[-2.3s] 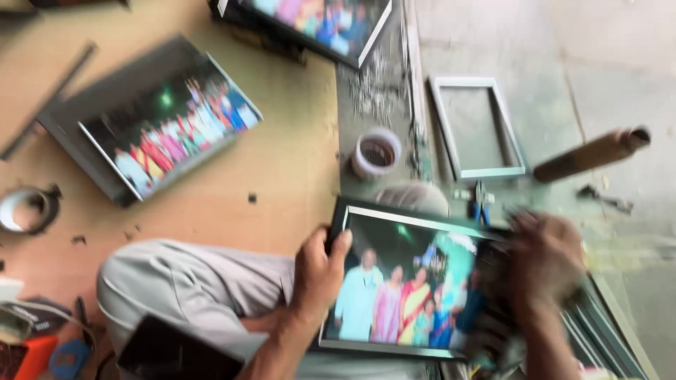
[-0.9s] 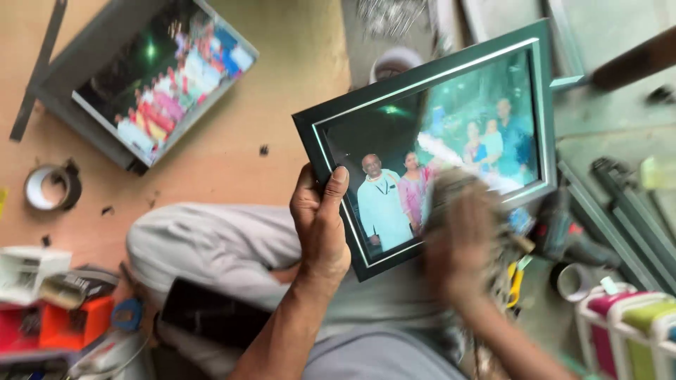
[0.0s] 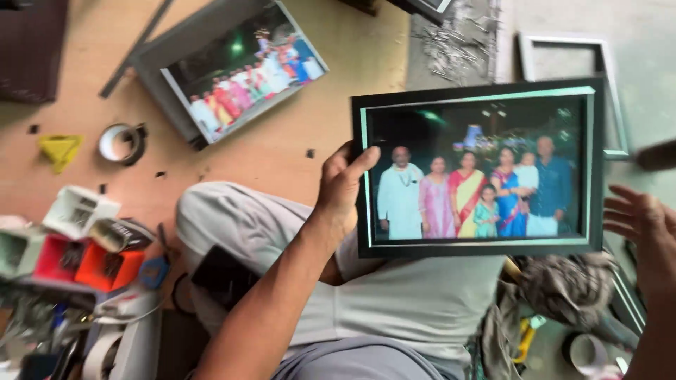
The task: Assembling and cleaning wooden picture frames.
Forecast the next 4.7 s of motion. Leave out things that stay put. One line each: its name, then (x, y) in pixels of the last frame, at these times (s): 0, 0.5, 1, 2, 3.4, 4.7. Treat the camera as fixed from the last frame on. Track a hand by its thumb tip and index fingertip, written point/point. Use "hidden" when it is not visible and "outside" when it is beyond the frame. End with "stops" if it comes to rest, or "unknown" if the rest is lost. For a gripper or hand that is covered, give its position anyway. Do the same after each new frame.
black picture frame with family photo: (477, 169) (258, 92) (211, 164) (211, 179) (223, 147) (198, 150)
left hand: (376, 151)/(380, 140) (57, 102)/(80, 79) (45, 169)/(46, 166) (288, 178)/(291, 167) (297, 127)/(291, 114) (292, 127)/(282, 115)
right hand: (634, 196)/(613, 190) (394, 102)/(384, 81) (302, 152)/(283, 138) (321, 148)/(302, 137) (341, 144)/(344, 122) (306, 209)/(274, 179)

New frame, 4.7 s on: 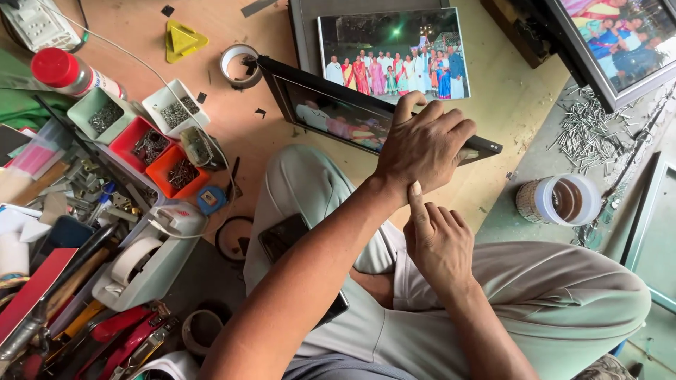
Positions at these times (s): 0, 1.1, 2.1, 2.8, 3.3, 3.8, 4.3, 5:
right hand: (415, 220)/(415, 181) (413, 223)/(414, 184) (425, 219)/(434, 186) (434, 216)/(449, 176) stops

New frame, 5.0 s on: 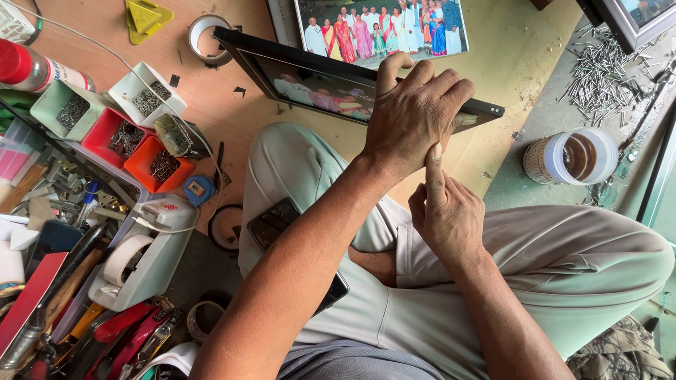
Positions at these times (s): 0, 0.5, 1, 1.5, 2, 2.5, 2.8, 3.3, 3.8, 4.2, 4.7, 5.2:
black picture frame with family photo: (349, 84) (348, 85) (348, 85) (344, 83) (357, 71) (351, 73) (350, 73) (355, 78) (352, 74) (348, 71) (349, 70) (354, 74)
left hand: (452, 104)/(463, 90) (449, 107)/(460, 90) (460, 105)/(461, 93) (453, 101)/(461, 91) (456, 92)/(464, 84) (456, 95)/(463, 85) (461, 104)/(460, 86) (455, 98)/(461, 83) (454, 92)/(458, 80) (449, 91)/(460, 81) (459, 91)/(458, 84) (468, 99)/(467, 78)
right hand: (425, 190)/(439, 143) (422, 192)/(438, 143) (458, 168)/(482, 99) (593, 146)/(598, 126) (559, 163)/(557, 160) (567, 168)/(571, 170) (577, 171)/(576, 161) (602, 92)/(600, 82) (493, 85)/(493, 82) (486, 84)/(491, 84) (487, 86)/(486, 89) (631, 165)/(642, 158)

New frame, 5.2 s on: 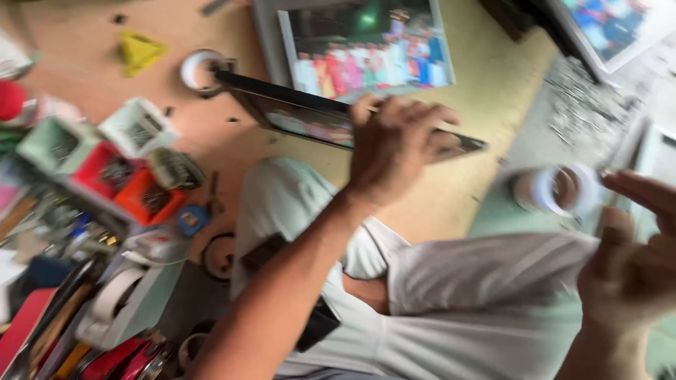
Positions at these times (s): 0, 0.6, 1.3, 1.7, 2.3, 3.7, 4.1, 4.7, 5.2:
black picture frame with family photo: (338, 116) (349, 123) (342, 113) (349, 110) (356, 110) (336, 110) (339, 101) (345, 103) (342, 97)
wooden-handled hammer: hidden hidden (542, 185) (586, 141) (543, 160) hidden (507, 140) (552, 129) (534, 146)
small metal nail: hidden hidden (461, 119) (469, 114) (475, 112) (457, 113) stops
left hand: (448, 138)/(446, 118) (456, 128)/(445, 123) (457, 116)/(445, 116) (464, 114)/(452, 115) (462, 116)/(453, 120) (440, 130)/(433, 114) (442, 129)/(438, 108) (445, 131)/(438, 114) (437, 130)/(436, 111)
right hand: (607, 205)/(619, 197) (546, 349)/(554, 333) (563, 240)/(580, 211) (590, 203)/(591, 171) (583, 199)/(586, 164) (591, 232)/(585, 195) (557, 205)/(542, 163) (534, 185)/(531, 150) (532, 218)/(539, 193)

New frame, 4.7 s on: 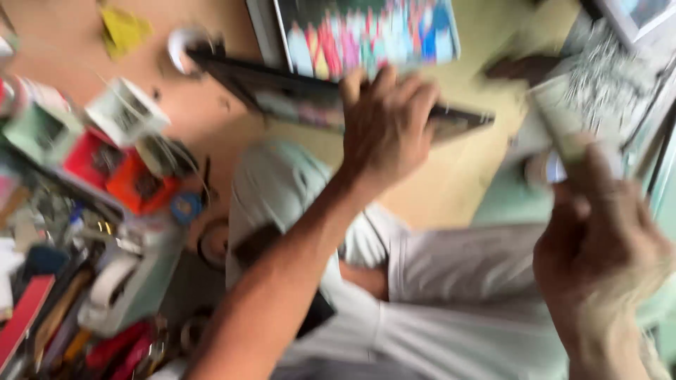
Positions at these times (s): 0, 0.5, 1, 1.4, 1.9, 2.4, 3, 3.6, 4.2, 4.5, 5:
black picture frame with family photo: (330, 97) (326, 90) (329, 114) (370, 65) (241, 128) (272, 114) (279, 107) (279, 108) (273, 113) (279, 111) (284, 112)
wooden-handled hammer: (555, 121) (540, 141) (383, 292) (381, 306) stops
translucent plastic cup with brown base: (555, 169) (555, 169) (555, 169) (555, 169) (555, 169) (555, 169) (555, 169) (555, 169) (555, 169) (563, 166) (541, 131)
left hand: (439, 124)/(430, 106) (430, 122)/(427, 102) (418, 109)/(417, 95) (217, 37)/(239, 10) (331, 134)/(298, 77) (390, 136)/(368, 119) (390, 133)/(375, 114) (406, 126)/(379, 114) (400, 131)/(385, 109) stops
right hand: (534, 183)/(531, 145) (533, 218)/(540, 192) (430, 310)/(423, 286) (475, 175)/(496, 155) (356, 154)/(360, 146) (387, 154)/(389, 137) (390, 154)/(389, 137) (446, 134)/(449, 66) (562, 139)/(563, 140) (558, 161)/(549, 155) (556, 134)/(556, 131)

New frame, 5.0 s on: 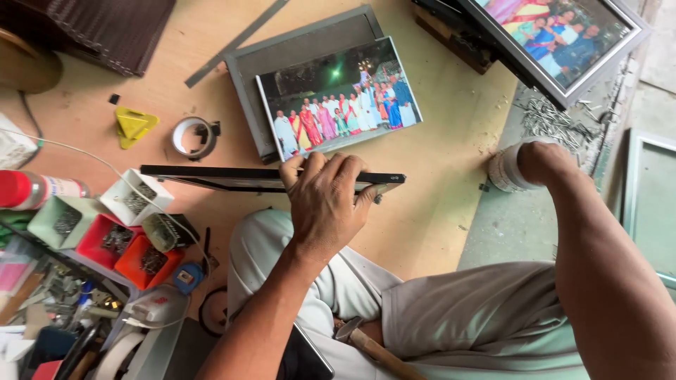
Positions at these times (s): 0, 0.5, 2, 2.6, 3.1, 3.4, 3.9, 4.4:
black picture frame with family photo: (269, 179) (269, 181) (257, 171) (259, 174) (263, 169) (262, 170) (268, 180) (260, 173)
wooden-handled hammer: (378, 354) (378, 354) (378, 354) (378, 354) (378, 354) (372, 345) (516, 233) (471, 203)
left hand: (380, 187)/(363, 173) (367, 182)/(357, 167) (347, 175)/(352, 163) (354, 177)/(353, 162) (368, 173)/(367, 162) (370, 165)/(365, 163) (372, 167)/(366, 165) (362, 172)/(358, 173)
right hand: (531, 165)/(531, 163) (528, 166)/(529, 159) (379, 164)/(381, 166) (373, 171)/(377, 158) (435, 343)/(420, 303) (409, 372)/(403, 338) (508, 271)/(513, 246) (502, 254)/(501, 227)

